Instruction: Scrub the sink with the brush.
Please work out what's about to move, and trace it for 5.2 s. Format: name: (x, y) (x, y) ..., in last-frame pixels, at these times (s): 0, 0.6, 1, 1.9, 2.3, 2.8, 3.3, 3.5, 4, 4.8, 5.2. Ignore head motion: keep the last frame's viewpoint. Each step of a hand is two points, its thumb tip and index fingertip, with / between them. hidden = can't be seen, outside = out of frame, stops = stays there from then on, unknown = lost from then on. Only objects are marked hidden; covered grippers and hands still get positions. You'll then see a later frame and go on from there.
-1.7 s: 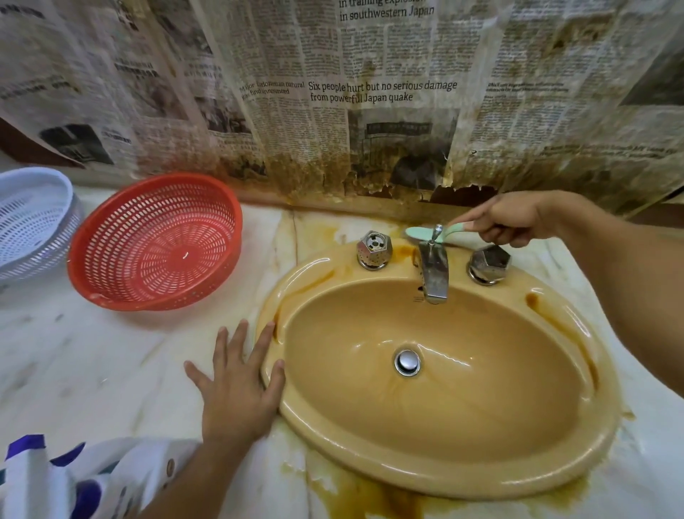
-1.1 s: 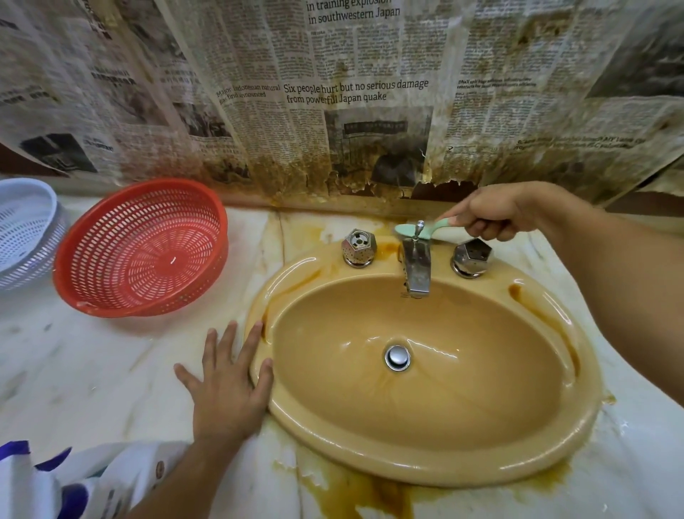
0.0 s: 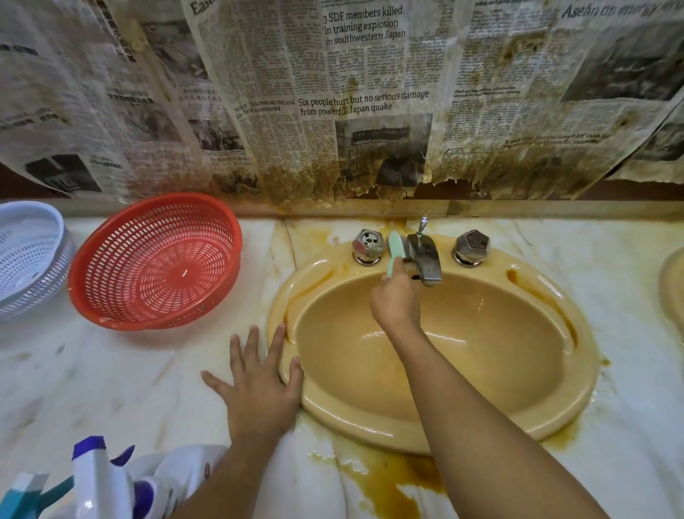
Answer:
mint green scrub brush: (395, 253) (393, 244) (395, 229) (393, 242) (389, 259) (391, 254) (392, 255) (412, 279) (459, 280) (368, 245) (370, 235)
right hand: (389, 281)/(400, 255) (391, 266)/(397, 249) (389, 251)/(395, 238) (389, 262)/(393, 245) (391, 279)/(391, 261) (391, 269)/(397, 254) (389, 276)/(395, 258) (419, 308)/(418, 284) (477, 297)/(460, 273) (387, 259)/(374, 256) (384, 239)/(383, 228)

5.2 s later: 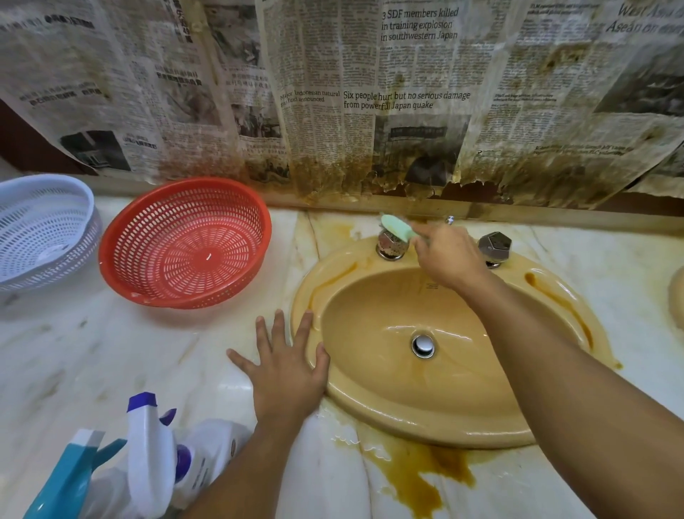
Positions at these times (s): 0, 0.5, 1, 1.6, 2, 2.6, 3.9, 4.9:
mint green scrub brush: (401, 229) (401, 228) (383, 248) (382, 251) (414, 253) (402, 264) (383, 226) (387, 287)
left hand: (319, 344)/(304, 310) (319, 343)/(304, 310) (319, 343)/(304, 309) (319, 343)/(303, 309) (318, 344)/(304, 310) (320, 343)/(305, 309) (319, 344)/(306, 309) (388, 302)/(389, 306)
right hand: (416, 233)/(413, 223) (418, 233)/(414, 224) (397, 261)/(396, 247) (397, 267)/(396, 249) (419, 274)/(416, 265) (396, 280)/(395, 270) (406, 223)/(399, 217) (395, 340)/(390, 314)

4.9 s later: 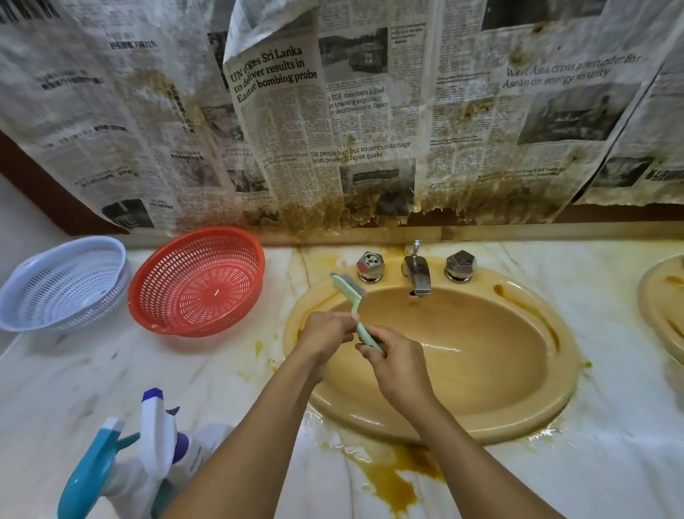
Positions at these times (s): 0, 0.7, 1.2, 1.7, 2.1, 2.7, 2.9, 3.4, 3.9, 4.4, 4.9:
mint green scrub brush: (354, 304) (346, 274) (349, 272) (350, 257) (353, 252) (362, 251) (362, 244) (371, 245) (386, 272) (351, 280) (353, 283)
left hand: (356, 317)/(359, 320) (339, 267)/(341, 274) (340, 268)/(333, 281) (338, 254)/(337, 266) (343, 247)/(346, 254) (354, 243)/(353, 248) (353, 238)/(353, 242) (370, 234)/(362, 237) (375, 261)/(374, 262) (344, 281)/(341, 290) (342, 289)/(340, 299)
right hand: (362, 348)/(356, 326) (577, 407)/(583, 389) (574, 404)/(583, 384) (573, 406)/(583, 384) (574, 407)/(584, 384) stops

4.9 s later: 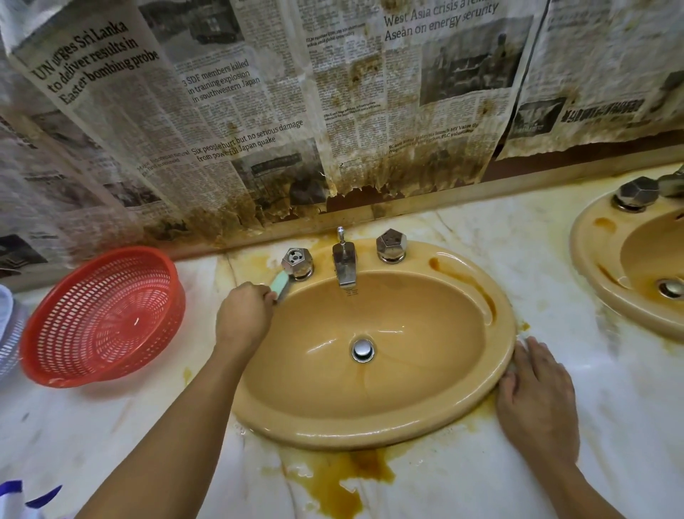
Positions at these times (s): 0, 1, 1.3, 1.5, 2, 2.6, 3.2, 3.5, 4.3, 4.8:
mint green scrub brush: (278, 286) (256, 287) (253, 291) (255, 295) (274, 286) (237, 302) (258, 290) (249, 300) (226, 350) (221, 354)
left hand: (266, 295)/(266, 306) (253, 298)/(255, 303) (249, 302)/(251, 309) (245, 305)/(248, 315) (268, 295)/(264, 292) (234, 311)/(227, 308) (255, 299)/(250, 297) (244, 312)/(239, 310) (220, 365)/(219, 370) (217, 365)/(215, 371)

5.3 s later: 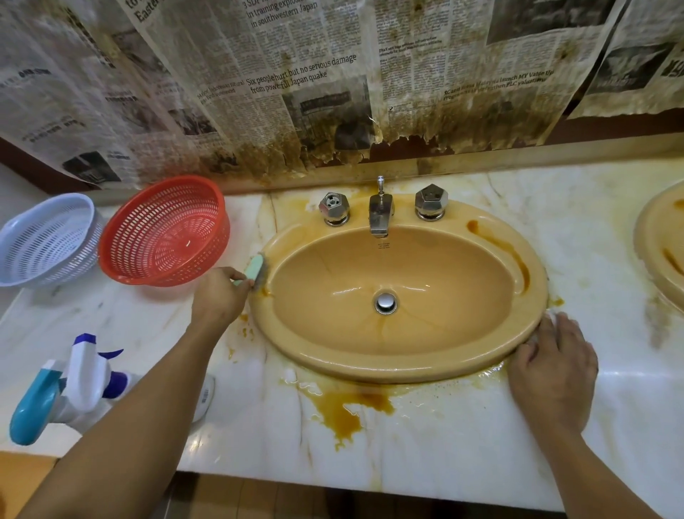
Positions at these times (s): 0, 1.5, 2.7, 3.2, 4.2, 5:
mint green scrub brush: (251, 271) (264, 252) (264, 299) (256, 277) (254, 299) (281, 324)
left hand: (248, 281)/(245, 282) (257, 260)/(252, 261) (252, 307)/(251, 304) (249, 287)/(247, 285) (242, 309)/(245, 305) (270, 335)/(268, 327)

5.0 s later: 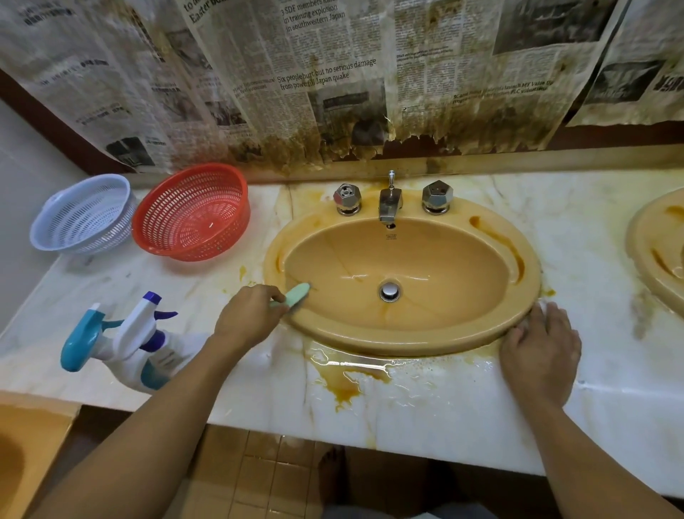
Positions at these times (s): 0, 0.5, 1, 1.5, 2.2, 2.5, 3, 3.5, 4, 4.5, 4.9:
mint green scrub brush: (293, 296) (292, 307) (287, 297) (272, 273) (276, 258) (294, 313) (279, 315) (317, 332) (246, 293) (260, 281) (276, 331)
left hand: (283, 305)/(281, 299) (286, 318)/(281, 313) (280, 309)/(276, 305) (264, 283)/(262, 283) (269, 265)/(266, 267) (289, 326)/(285, 324) (276, 326)/(271, 324) (312, 344)/(306, 336) (250, 304)/(245, 304) (257, 298)/(260, 297) (278, 343)/(275, 343)

